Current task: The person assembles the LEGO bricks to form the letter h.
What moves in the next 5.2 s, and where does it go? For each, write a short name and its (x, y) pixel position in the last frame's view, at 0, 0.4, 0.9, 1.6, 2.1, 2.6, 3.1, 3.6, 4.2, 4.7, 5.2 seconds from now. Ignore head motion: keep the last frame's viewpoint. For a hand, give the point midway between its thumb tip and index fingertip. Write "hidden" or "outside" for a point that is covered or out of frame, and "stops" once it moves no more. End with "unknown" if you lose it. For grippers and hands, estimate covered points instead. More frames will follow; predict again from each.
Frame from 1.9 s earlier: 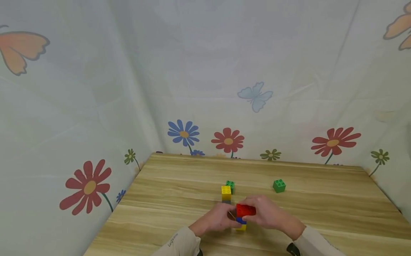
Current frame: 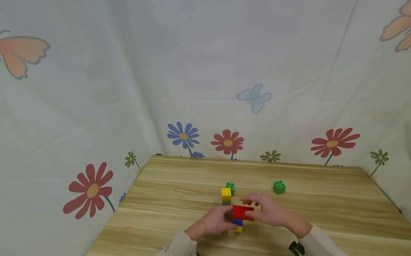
yellow and light blue brick stack: (226, 197) (226, 197) (226, 197) (226, 197) (226, 197) (237, 197) (253, 202) (258, 212) (258, 216) (256, 218) (256, 219)
left hand: (234, 219) (231, 219) (230, 219) (230, 219) (230, 219) (231, 216) (235, 212) (239, 214) (240, 212) (241, 209) (243, 209)
right hand: (237, 205) (236, 196) (229, 191) (223, 191) (221, 192) (230, 193) (245, 198) (251, 207) (251, 213) (249, 214) (248, 215)

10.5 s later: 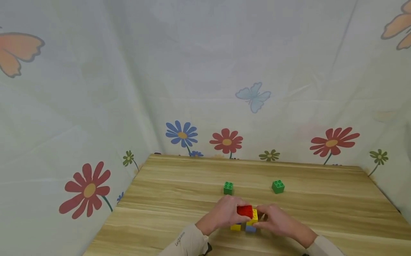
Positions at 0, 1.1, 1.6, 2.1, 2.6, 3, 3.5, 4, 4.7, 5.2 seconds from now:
green square brick: (278, 186) (278, 186) (278, 186) (278, 186) (277, 186) (277, 187) (277, 190) (274, 193) (263, 194) (251, 199)
left hand: (245, 211) (238, 211) (233, 212) stops
right hand: (246, 218) (250, 216) (266, 196) (270, 183) (270, 182) (270, 184) (270, 187) (266, 189) (254, 191) (242, 196)

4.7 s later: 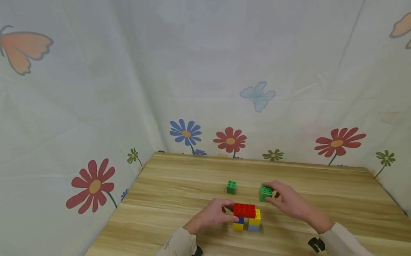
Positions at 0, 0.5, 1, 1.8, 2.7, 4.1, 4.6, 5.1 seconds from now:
green square brick: (266, 193) (254, 198) (245, 202) (240, 204) stops
right hand: (257, 190) (245, 195) (236, 199) (232, 202) stops

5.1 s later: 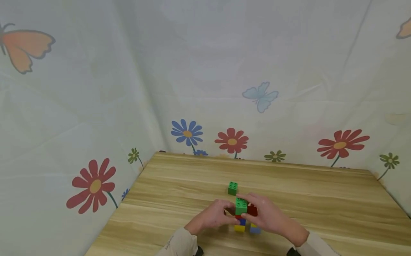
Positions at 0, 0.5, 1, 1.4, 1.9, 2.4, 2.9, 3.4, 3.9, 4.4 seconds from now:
green square brick: (233, 188) (233, 188) (233, 188) (233, 188) (233, 188) (233, 188) (233, 188) (236, 190) (242, 189) (248, 192)
right hand: (234, 204) (237, 201) (243, 192) (240, 191) (234, 186) (230, 184) (229, 185) (231, 187) (237, 187) (243, 189)

